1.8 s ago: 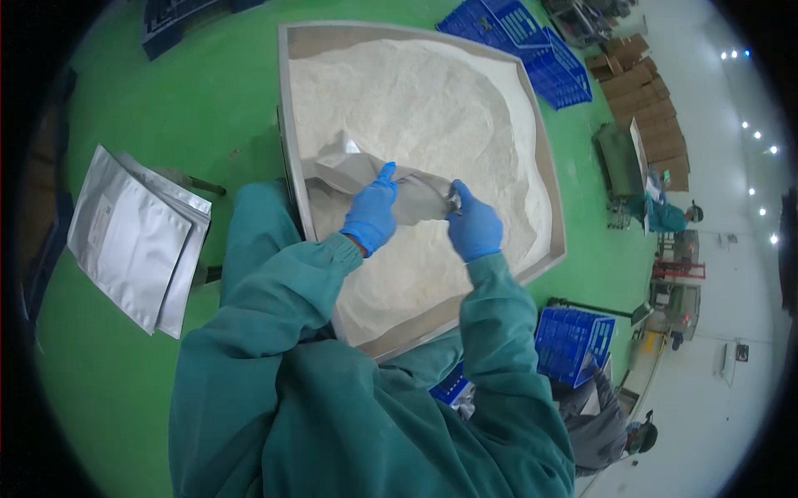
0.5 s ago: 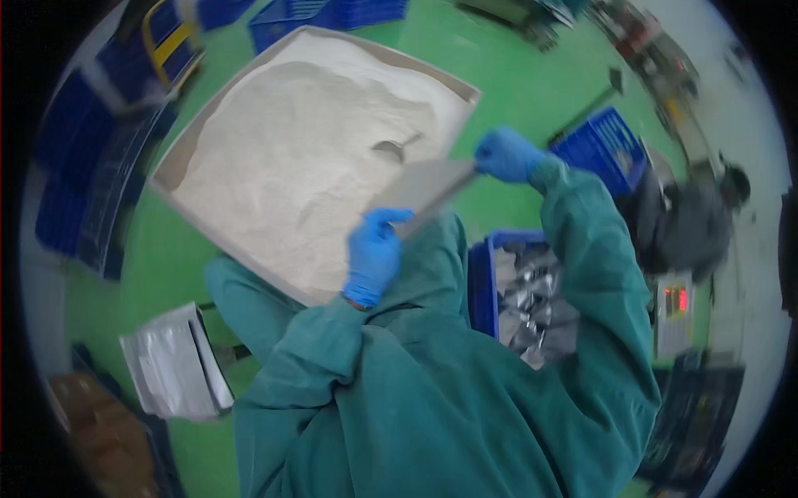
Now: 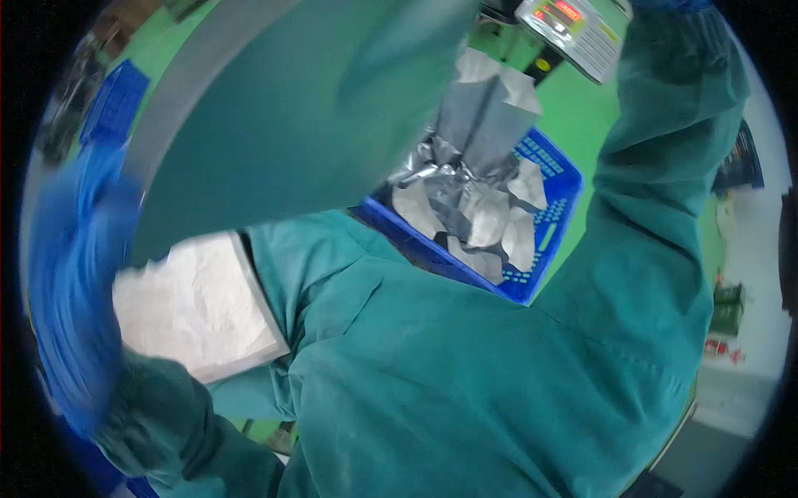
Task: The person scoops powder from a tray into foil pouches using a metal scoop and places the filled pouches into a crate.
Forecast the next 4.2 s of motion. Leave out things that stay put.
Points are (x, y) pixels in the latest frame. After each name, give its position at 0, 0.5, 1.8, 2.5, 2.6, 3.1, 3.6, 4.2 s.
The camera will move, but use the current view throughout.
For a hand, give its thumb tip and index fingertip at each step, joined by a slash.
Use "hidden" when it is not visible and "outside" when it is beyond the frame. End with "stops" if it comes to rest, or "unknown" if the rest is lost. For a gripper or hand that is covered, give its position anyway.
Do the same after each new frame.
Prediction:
silver foil pouch: (299, 124) (547, 115) (517, 139) (501, 127) (495, 123) (468, 84) stops
left hand: (119, 235)/(119, 183) (536, 135)/(521, 137) (379, 102)/(379, 81) (264, 145)/(258, 112) (218, 186)/(211, 156) (147, 354)/(140, 339) (243, 457)/(234, 456) (167, 367)/(152, 357)
right hand: outside (558, 89)/(564, 93) (516, 165)/(498, 164) (520, 148)/(498, 146) (521, 144)/(499, 144) (215, 266)/(212, 262) (227, 321)/(227, 316) (199, 184)/(208, 194)

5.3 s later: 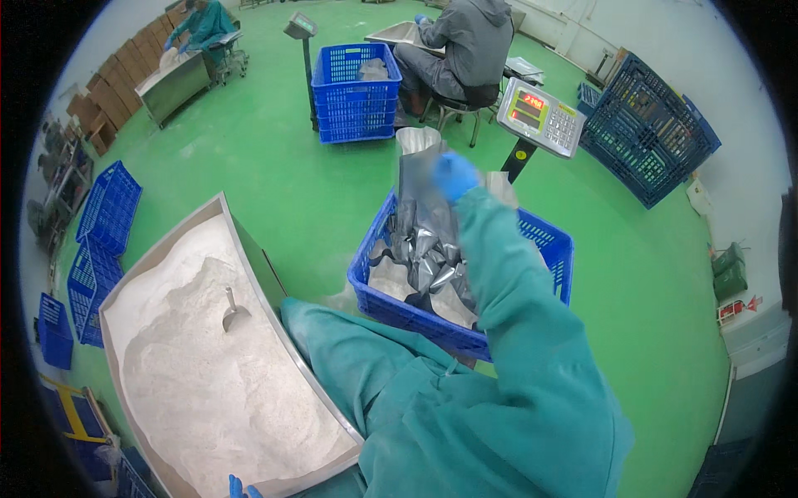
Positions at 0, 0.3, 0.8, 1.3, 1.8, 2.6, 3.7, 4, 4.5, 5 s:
metal scoop: (233, 314) (233, 314) (233, 314) (233, 314) (233, 314) (233, 314) (290, 371) (239, 408) (303, 359) (227, 387)
silver foil pouch: hidden hidden outside outside outside (200, 438) (230, 477) (238, 464) stops
left hand: (251, 487)/(234, 481) outside outside outside outside (255, 482)/(233, 471) (245, 456)/(222, 458) (245, 446)/(224, 450) (246, 457)/(224, 457) (240, 447)/(217, 447)
right hand: (441, 159)/(444, 163) (218, 337)/(228, 348) (302, 427)/(293, 409) (297, 394)/(291, 386) (299, 396)/(291, 386) (235, 405)/(222, 402) (280, 357)/(272, 358) (239, 401)/(216, 402) (295, 355)/(286, 357) (219, 390)/(198, 390)

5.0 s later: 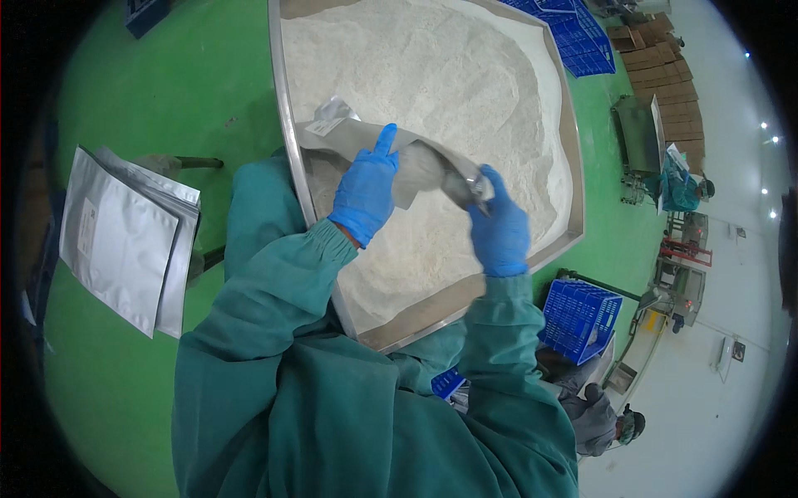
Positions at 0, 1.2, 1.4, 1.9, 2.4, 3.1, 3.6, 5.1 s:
metal scoop: (449, 181) (514, 203) (508, 209) (493, 223) stops
silver foil pouch: (362, 152) (373, 155) (412, 159) (508, 252) (547, 401) (476, 460) (470, 453) hidden
left hand: (384, 174)/(393, 134) (406, 158)/(409, 117) (396, 124)/(408, 88) (434, 294)/(477, 289) (512, 401)/(528, 395) (476, 463)/(473, 453) (476, 438)/(470, 423) (146, 267)/(137, 257)
right hand: (480, 207)/(486, 172) (527, 230)/(541, 201) (462, 174)/(469, 168) (566, 270)/(565, 267) (577, 410)/(575, 402) (494, 461)/(491, 462) (506, 463)/(502, 465) (416, 277)/(421, 268)

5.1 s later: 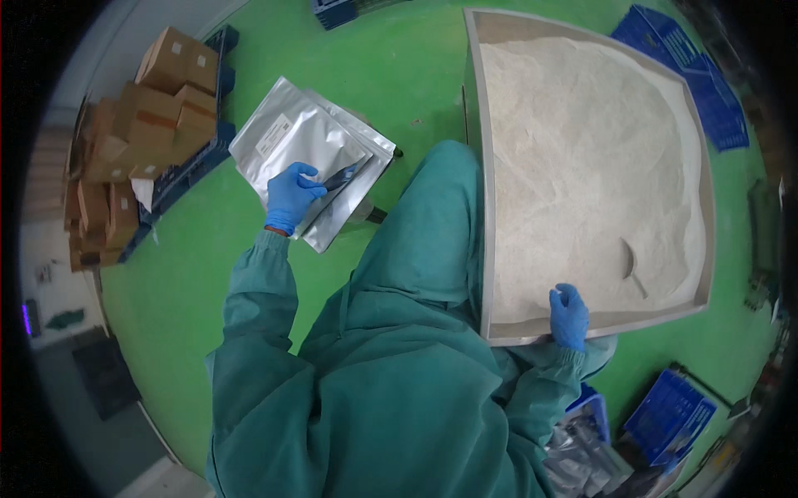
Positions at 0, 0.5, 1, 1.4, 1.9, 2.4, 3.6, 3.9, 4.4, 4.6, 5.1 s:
metal scoop: (631, 264) (631, 264) (631, 264) (628, 254) (656, 185) (572, 248) (593, 200) (586, 260) (595, 255) (603, 210) (619, 251)
silver foil pouch: (297, 147) (307, 150) (617, 207) (551, 109) (521, 123) (523, 128) (532, 150) (537, 146) (529, 146) (537, 149) (583, 158)
left hand: (320, 187)/(315, 177) (293, 151)/(295, 150) (533, 223)/(568, 213) (502, 115)/(519, 100) (535, 150)/(542, 132) (540, 172)/(551, 143) (553, 179)/(567, 150) (548, 169)/(561, 141) (533, 193)/(553, 164) (556, 189)/(568, 155) (567, 123)/(579, 105)
right hand: (555, 293)/(561, 288) (558, 288)/(563, 283) (579, 272)/(583, 267) (624, 259)/(639, 255) (677, 203)/(668, 181) (590, 262)/(591, 244) (615, 218)/(618, 185) (607, 258)/(604, 242) (612, 258)/(612, 231) (617, 222)/(624, 188) (619, 187)/(624, 184)

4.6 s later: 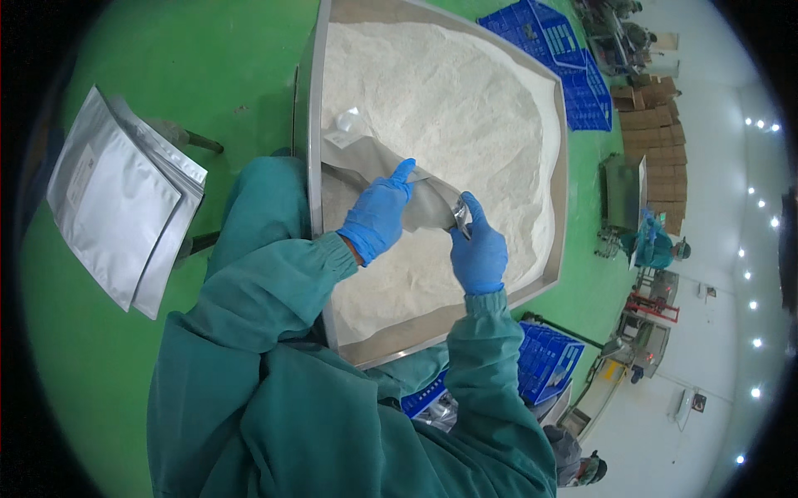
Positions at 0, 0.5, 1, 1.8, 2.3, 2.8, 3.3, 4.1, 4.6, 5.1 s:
metal scoop: (443, 205) (462, 246) stops
silver foil pouch: (374, 168) (427, 186) (488, 313) outside (410, 485) (368, 460) (380, 454) (414, 493) stops
left hand: (393, 205)/(410, 166) (417, 143)/(435, 118) (422, 348)/(453, 348) outside/(521, 496) (408, 487)/(406, 478) (429, 452)/(435, 447) (459, 383)/(464, 368) (513, 274)/(525, 257) (296, 145)/(301, 128) (356, 192)/(367, 176)
right hand: (462, 236)/(473, 202) (469, 207)/(473, 198) (535, 334)/(533, 332) outside (424, 488)/(418, 488) (369, 469)/(370, 457) (374, 459)/(377, 447) (484, 452)/(486, 447) (385, 261)/(397, 245) (473, 469)/(475, 468)

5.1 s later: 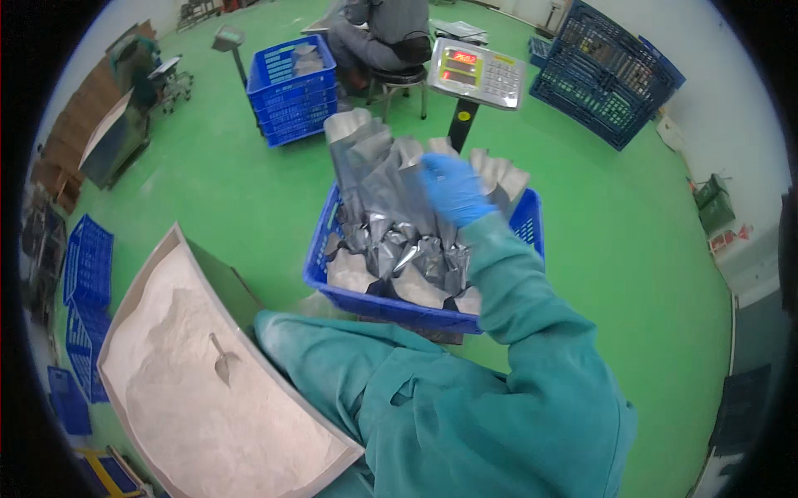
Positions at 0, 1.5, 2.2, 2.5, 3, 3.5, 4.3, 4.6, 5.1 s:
metal scoop: (223, 364) (223, 364) (223, 364) (223, 364) (223, 364) (223, 364) (226, 382) (282, 391) (199, 413)
left hand: outside outside outside outside outside outside/(230, 497) (240, 482)/(232, 479) (244, 480)/(227, 478) (241, 470)/(226, 468)
right hand: (415, 178)/(414, 168) (376, 159)/(369, 156) (294, 402)/(277, 398) (286, 403)/(275, 398) (270, 493)/(257, 497) (227, 434)/(206, 423) (221, 368)/(219, 380) (272, 388)/(264, 388) (190, 404)/(176, 417)

